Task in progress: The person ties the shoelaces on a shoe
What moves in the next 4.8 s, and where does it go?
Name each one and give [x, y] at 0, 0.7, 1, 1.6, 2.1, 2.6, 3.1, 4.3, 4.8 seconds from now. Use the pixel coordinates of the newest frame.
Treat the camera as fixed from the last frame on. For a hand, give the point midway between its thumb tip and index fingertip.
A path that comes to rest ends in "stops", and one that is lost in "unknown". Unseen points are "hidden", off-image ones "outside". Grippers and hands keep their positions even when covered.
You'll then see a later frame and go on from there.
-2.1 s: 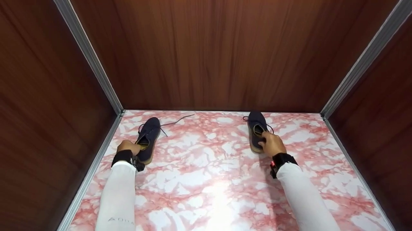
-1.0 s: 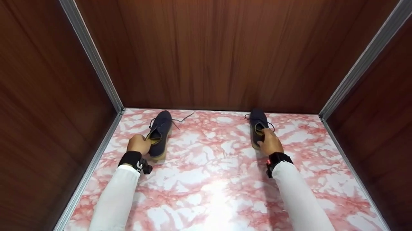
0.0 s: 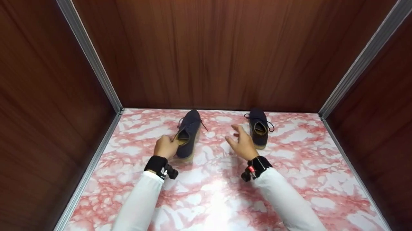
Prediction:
navy shoe with yellow insole: [188, 133] [209, 143] [212, 147] [216, 154] [217, 160] [221, 165] [223, 166] [220, 168] [219, 168]
dark shoelace: [191, 124] [213, 134] [215, 136] [217, 144] [216, 150] [219, 157] stops
left hand: [180, 140] [201, 150] [205, 154] [203, 142] [206, 141] [193, 138] [202, 149] [207, 155] [205, 154]
right hand: [232, 130] [220, 142] [220, 145] [226, 153] [227, 159] [231, 164] [234, 167] [230, 171] [234, 154]

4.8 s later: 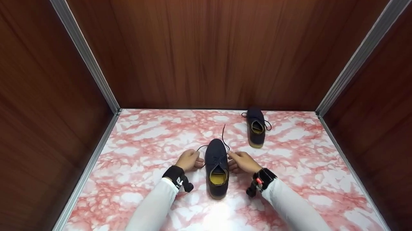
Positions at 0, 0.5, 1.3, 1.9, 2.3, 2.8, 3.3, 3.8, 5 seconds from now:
dark shoelace: [217, 158] [217, 158] [217, 159] [217, 158] [217, 158] [217, 158] [218, 158] [217, 158] [223, 152]
left hand: [203, 154] [200, 159] [197, 150] [199, 139] [205, 134] [214, 130] [213, 141] [209, 142] [222, 144]
right hand: [231, 154] [230, 151] [238, 141] [242, 136] [242, 134] [242, 135] [244, 136] [241, 133] [231, 129]

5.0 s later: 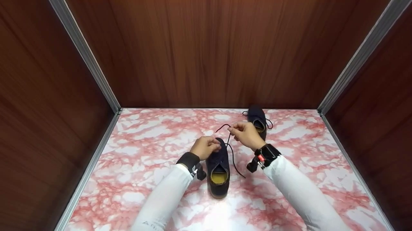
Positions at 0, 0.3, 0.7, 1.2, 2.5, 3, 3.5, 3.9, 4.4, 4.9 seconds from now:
left hand: [223, 143] [226, 146] [227, 148] [225, 148] [224, 146] [224, 140] [222, 147] [219, 151] stops
right hand: [232, 128] [230, 128] [228, 127] [229, 128] [235, 153] [236, 152] [237, 150] [238, 149] [247, 149] [244, 142]

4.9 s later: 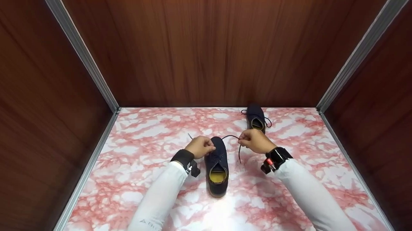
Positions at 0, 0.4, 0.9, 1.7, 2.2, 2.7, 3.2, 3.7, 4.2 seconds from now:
dark shoelace: [219, 145] [219, 145] [219, 145] [219, 150] [217, 154] stops
right hand: [242, 141] [238, 139] [232, 137] [228, 148] [226, 156] [224, 154] [229, 147] [228, 142] [222, 148]

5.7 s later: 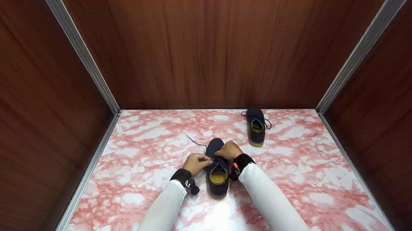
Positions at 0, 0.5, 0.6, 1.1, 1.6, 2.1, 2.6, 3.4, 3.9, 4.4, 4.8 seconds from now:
left hand: [216, 159] [216, 160] [216, 160] [216, 160] [216, 160] [215, 159] [216, 159] [213, 155] [212, 148] [211, 142] [213, 141]
right hand: [222, 154] [223, 153] [224, 153] [222, 154] [224, 153] [226, 146] [230, 134] [230, 133] [232, 127] [231, 129] [234, 130]

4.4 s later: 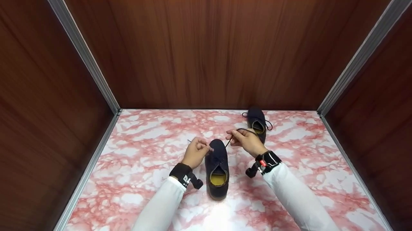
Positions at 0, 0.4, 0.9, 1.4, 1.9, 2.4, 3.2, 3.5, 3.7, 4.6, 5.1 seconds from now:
left hand: [212, 143] [214, 142] [209, 141] [205, 144] [204, 145] [203, 149] [203, 147] [205, 147] [206, 147] [209, 151] [211, 156]
right hand: [232, 130] [234, 131] [236, 132] [243, 134] [248, 136] [252, 141] [249, 146] [250, 145] [250, 146] [248, 138] [244, 131]

